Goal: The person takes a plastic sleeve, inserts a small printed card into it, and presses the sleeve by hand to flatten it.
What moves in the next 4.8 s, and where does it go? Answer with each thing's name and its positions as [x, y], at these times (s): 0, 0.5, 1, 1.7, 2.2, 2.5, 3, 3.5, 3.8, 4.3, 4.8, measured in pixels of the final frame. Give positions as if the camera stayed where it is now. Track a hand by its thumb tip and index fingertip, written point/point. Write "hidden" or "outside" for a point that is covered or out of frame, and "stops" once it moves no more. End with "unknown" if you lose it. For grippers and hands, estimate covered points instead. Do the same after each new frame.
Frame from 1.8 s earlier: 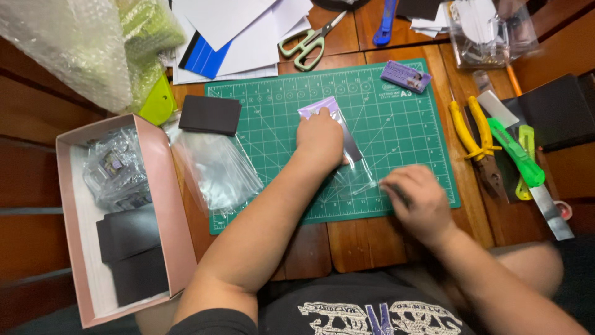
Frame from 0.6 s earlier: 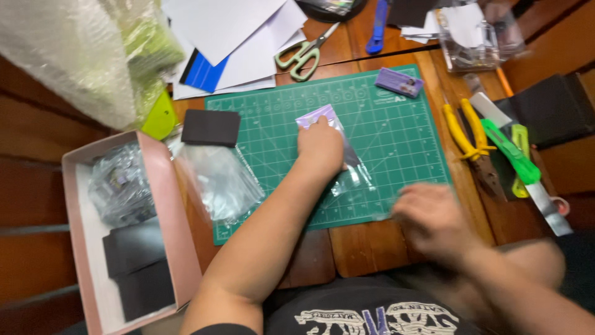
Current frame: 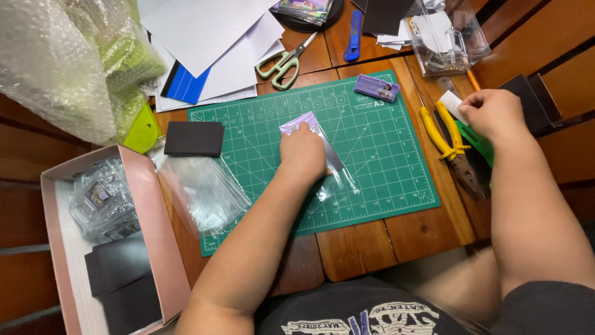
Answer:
small white card: [454, 105] [409, 89] [414, 88] stops
left hand: [333, 174]/[316, 146] [327, 174]/[309, 144] [326, 175]/[308, 144] [327, 186]/[314, 136] [327, 194]/[315, 137] [325, 201]/[315, 139] [316, 174]/[320, 154] [325, 164]/[312, 163] [321, 162]/[311, 160] stops
right hand: [463, 107]/[464, 107] [420, 90]/[423, 85] [438, 82]/[433, 77] [347, 190]/[344, 168] [352, 172]/[339, 166] [350, 176]/[342, 173] [342, 169]/[339, 167] [338, 163]/[338, 159] [343, 154]/[342, 149] [342, 156]/[343, 150] [339, 160]/[339, 154]

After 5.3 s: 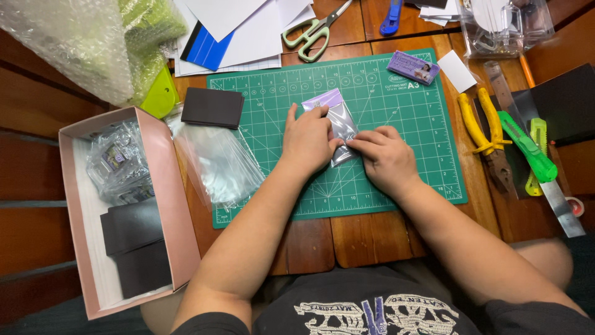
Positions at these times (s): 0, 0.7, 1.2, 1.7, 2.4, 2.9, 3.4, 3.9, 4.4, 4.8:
clear card sleeve with purple header: [336, 127] [333, 127] [334, 122] [331, 118] [332, 130] [332, 114] [338, 88] outside outside outside
left hand: [340, 143]/[330, 141] [334, 155]/[333, 134] [323, 140]/[331, 106] [359, 139]/[363, 119] [376, 183]/[378, 173] [318, 100]/[320, 102] [287, 103]/[287, 103] [325, 131]/[321, 121] [328, 135]/[324, 125] [326, 136]/[323, 125]
right hand: [362, 144]/[352, 144] [356, 146]/[349, 131] [335, 159]/[329, 140] [379, 151]/[375, 153] [333, 121]/[330, 101] [342, 95]/[333, 76] [357, 109]/[351, 90] outside outside outside

